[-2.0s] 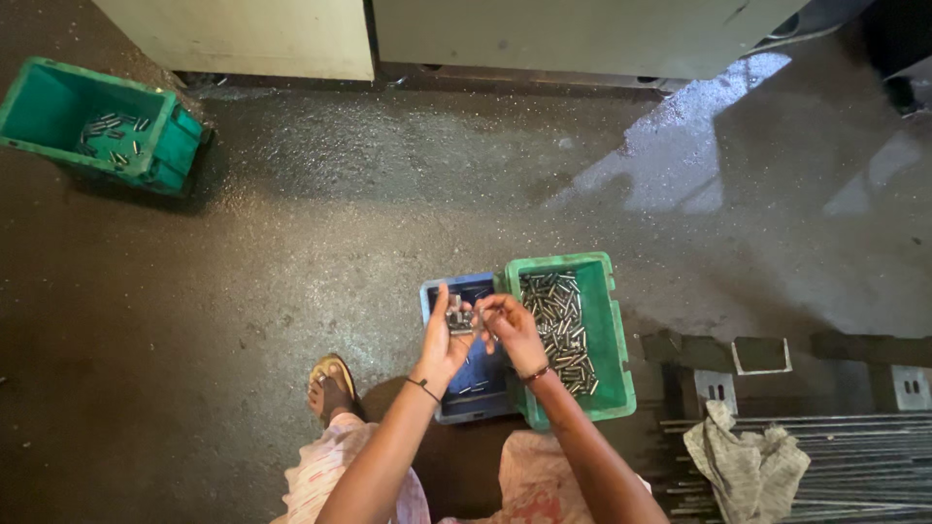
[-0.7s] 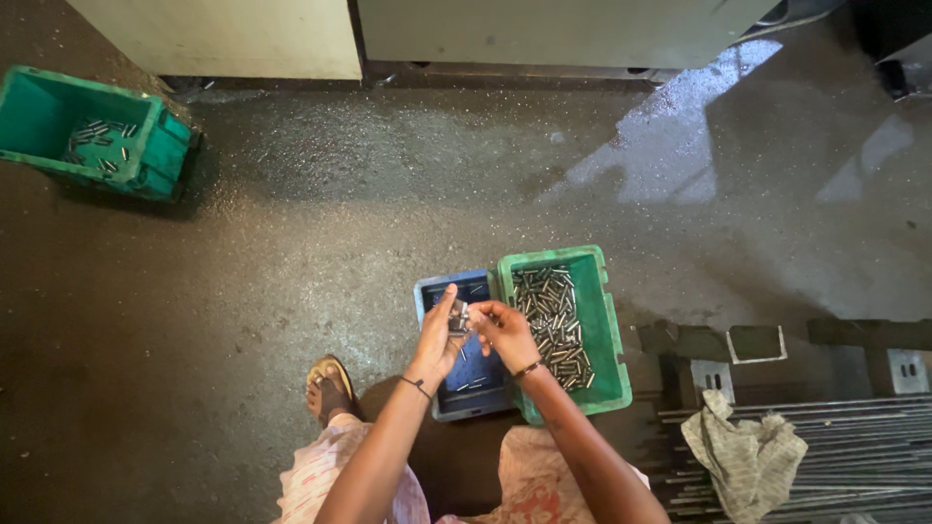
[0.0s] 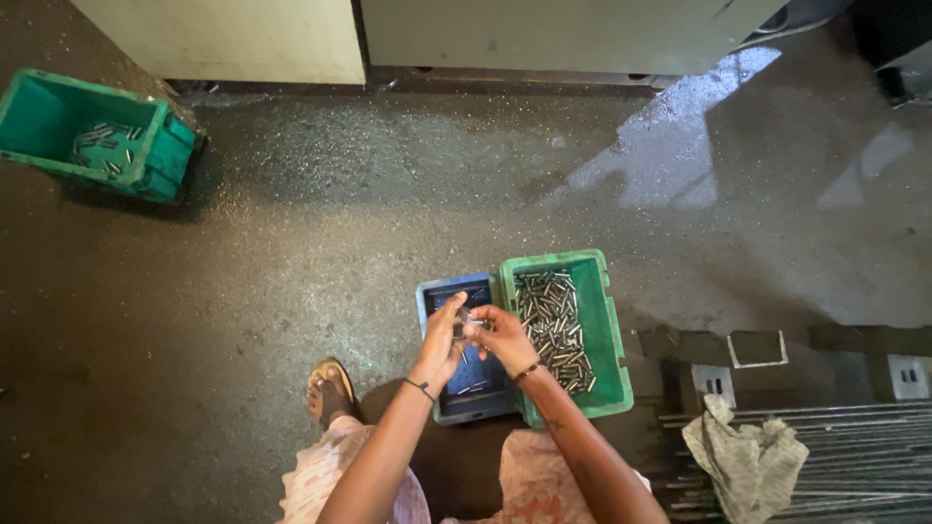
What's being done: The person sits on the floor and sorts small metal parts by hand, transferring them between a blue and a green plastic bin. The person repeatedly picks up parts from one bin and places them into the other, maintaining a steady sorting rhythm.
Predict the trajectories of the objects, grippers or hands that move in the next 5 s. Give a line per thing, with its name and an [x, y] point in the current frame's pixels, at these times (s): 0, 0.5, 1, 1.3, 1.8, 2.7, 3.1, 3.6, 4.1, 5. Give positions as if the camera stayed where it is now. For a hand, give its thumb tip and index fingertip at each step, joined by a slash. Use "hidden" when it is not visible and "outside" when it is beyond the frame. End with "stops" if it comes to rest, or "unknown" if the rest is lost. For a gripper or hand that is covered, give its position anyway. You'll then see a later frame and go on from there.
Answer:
handful of short metal pins: [462, 325] [437, 313] [453, 320] [458, 322] [460, 322] [460, 322] [461, 323] [460, 321] [461, 322] [451, 319]
left hand: [457, 298]/[463, 313] [420, 286]/[429, 300] [436, 289]/[457, 308] [444, 289]/[467, 310] [452, 295]/[467, 310] [448, 291]/[481, 296] [453, 293]/[478, 303] [447, 292]/[467, 294] [450, 288]/[487, 296] [435, 283]/[475, 288]
right hand: [469, 330]/[470, 322] [471, 343]/[476, 334] [470, 332]/[472, 320] [472, 334]/[471, 333] [477, 325]/[473, 315] [473, 326]/[480, 311] [477, 327]/[473, 321] [489, 307]/[487, 306] [486, 318]/[478, 312] [498, 307]/[486, 316]

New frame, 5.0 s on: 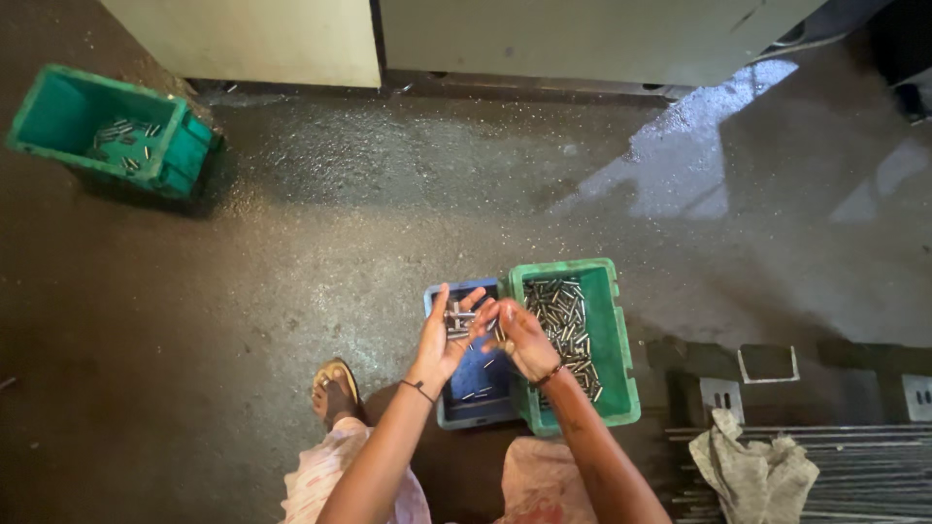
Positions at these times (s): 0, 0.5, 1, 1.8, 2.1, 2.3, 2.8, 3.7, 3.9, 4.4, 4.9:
left hand: [443, 287]/[482, 293] [453, 293]/[495, 301] [455, 292]/[497, 300] [455, 294]/[477, 313] [448, 292]/[479, 308] [450, 299]/[489, 309] [455, 293]/[493, 304] [455, 289]/[478, 305] [436, 290]/[476, 296] [445, 292]/[479, 305] [464, 295]/[491, 308]
right hand: [505, 313]/[493, 321] [488, 331]/[485, 321] [485, 327]/[479, 317] [489, 330]/[491, 317] [488, 327]/[479, 301] [489, 333]/[492, 305] [486, 327]/[478, 318] [485, 330]/[487, 332] [489, 334]/[492, 334] [485, 331]/[484, 324] [489, 326]/[480, 317]

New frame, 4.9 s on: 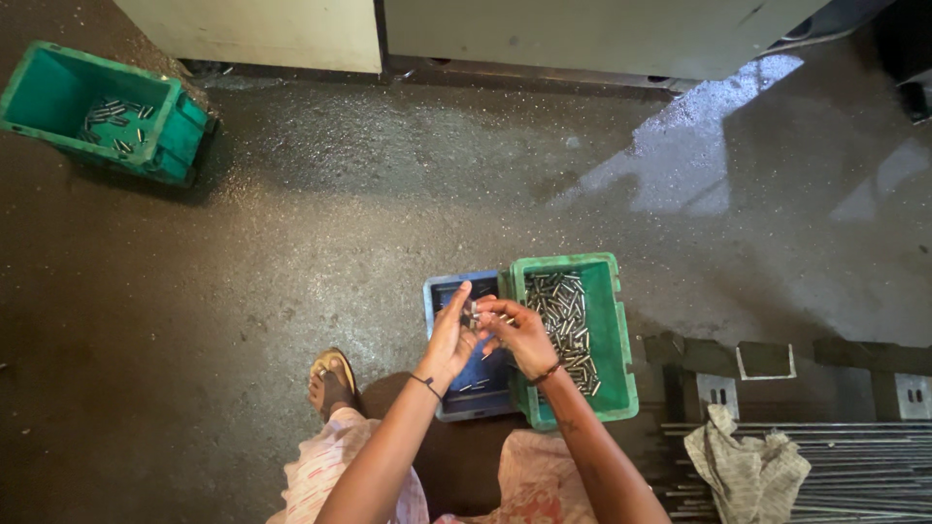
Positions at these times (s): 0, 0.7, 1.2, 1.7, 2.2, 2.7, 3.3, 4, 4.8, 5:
handful of short metal pins: [469, 314] [472, 319] [472, 312] [463, 311] [463, 313] [466, 316] [463, 299] [463, 312] [451, 307] [452, 305]
left hand: [463, 288]/[490, 300] [468, 290]/[486, 300] [465, 293]/[482, 302] [458, 287]/[473, 298] [450, 281]/[485, 288] [459, 286]/[485, 296] [442, 284]/[481, 288] [450, 284]/[474, 311] [430, 284]/[454, 297] [430, 283]/[451, 295]
right hand: [487, 318]/[479, 309] [481, 319]/[477, 310] [473, 321]/[480, 320] [472, 324]/[474, 329] [470, 326]/[482, 315] [480, 319]/[471, 311] [475, 320]/[472, 317] [478, 320]/[471, 311] [515, 311]/[520, 289] [538, 293]/[550, 271]

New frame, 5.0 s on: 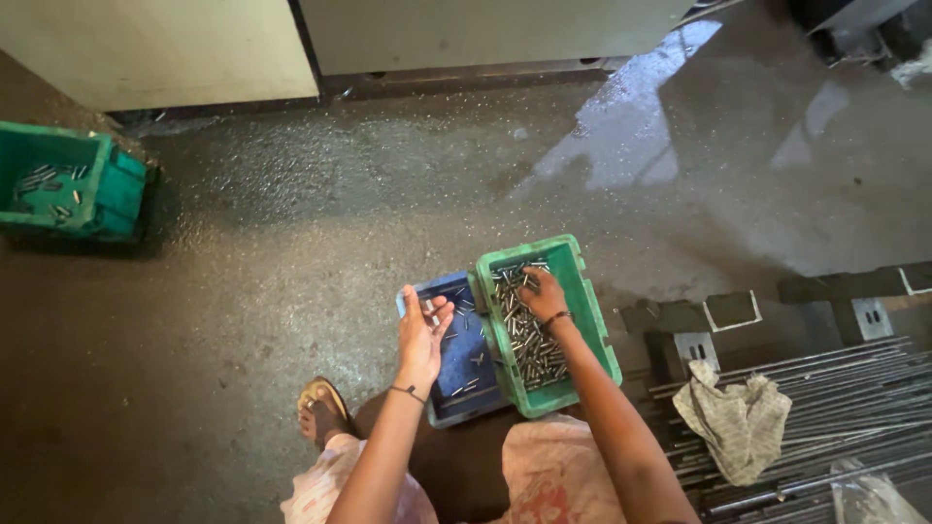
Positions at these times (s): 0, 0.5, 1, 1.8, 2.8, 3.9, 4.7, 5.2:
handful of short metal pins: [431, 311] [432, 309] [458, 315] [442, 330] [439, 335] [520, 310] [480, 329] [460, 313]
left hand: [406, 294]/[429, 302] [408, 289]/[432, 299] [436, 290]/[464, 303] [420, 308]/[447, 320] [415, 313]/[445, 324] [502, 299]/[515, 291] [462, 300]/[482, 310] [440, 291]/[463, 304]
right hand: [514, 284]/[522, 262] [499, 315]/[509, 290] [515, 343]/[511, 311] [502, 326]/[505, 301] [565, 290]/[551, 284] [577, 299]/[561, 293] [505, 309]/[498, 303] [467, 342]/[470, 327]

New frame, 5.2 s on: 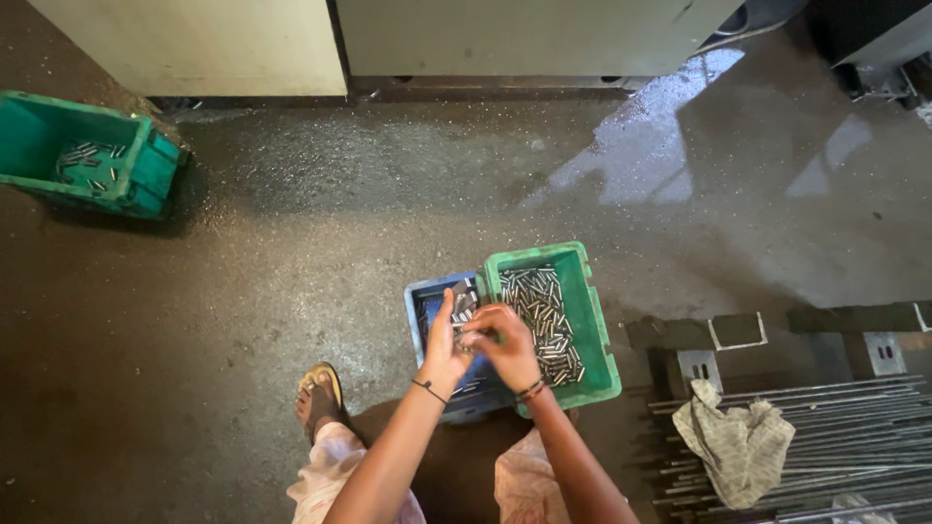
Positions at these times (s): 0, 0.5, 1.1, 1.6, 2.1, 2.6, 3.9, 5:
handful of short metal pins: [465, 313] [466, 330] [470, 330] [470, 329] [461, 330] [470, 334] [461, 328] [460, 327]
right hand: [468, 339]/[472, 325] [497, 309]/[496, 305] [496, 311]/[489, 304] [490, 315]/[489, 308] [466, 325]/[461, 305] [499, 295]/[486, 298] [459, 342]/[462, 325] [478, 315]/[471, 302]

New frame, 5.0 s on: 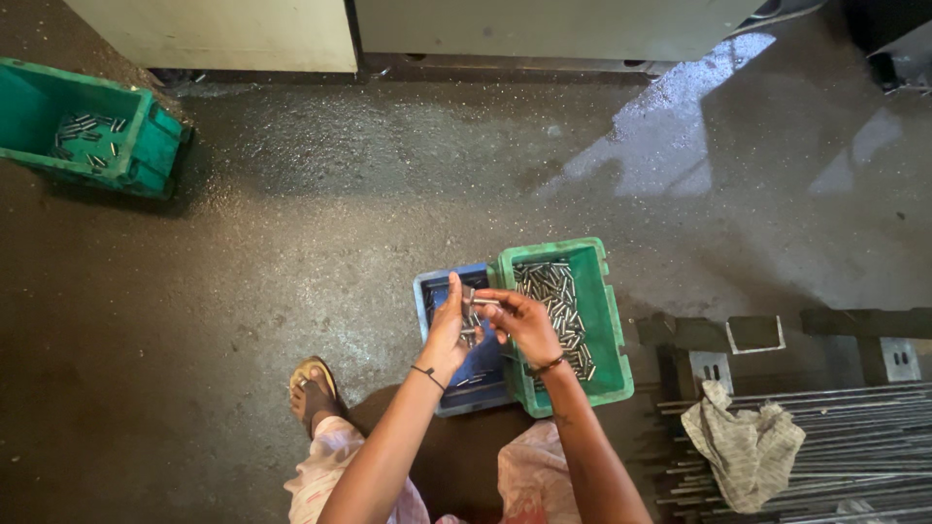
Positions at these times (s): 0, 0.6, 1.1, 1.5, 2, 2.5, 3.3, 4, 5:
handful of short metal pins: [469, 320] [467, 318] [448, 336] [317, 378] [105, 515] outside [446, 381] [431, 396] [461, 380]
left hand: [451, 276]/[474, 296] [445, 277]/[467, 299] [426, 298]/[444, 316] [266, 352]/[317, 353] outside/[67, 517] outside [419, 332]/[442, 351] [411, 356]/[429, 368] [446, 346]/[464, 349]
right hand: [488, 309]/[481, 295] [490, 307]/[482, 303] [485, 293]/[481, 281] [575, 300]/[574, 288] [616, 276]/[612, 262] [540, 218]/[537, 201] [548, 347]/[548, 336] [518, 359]/[532, 319] [631, 312]/[625, 313]

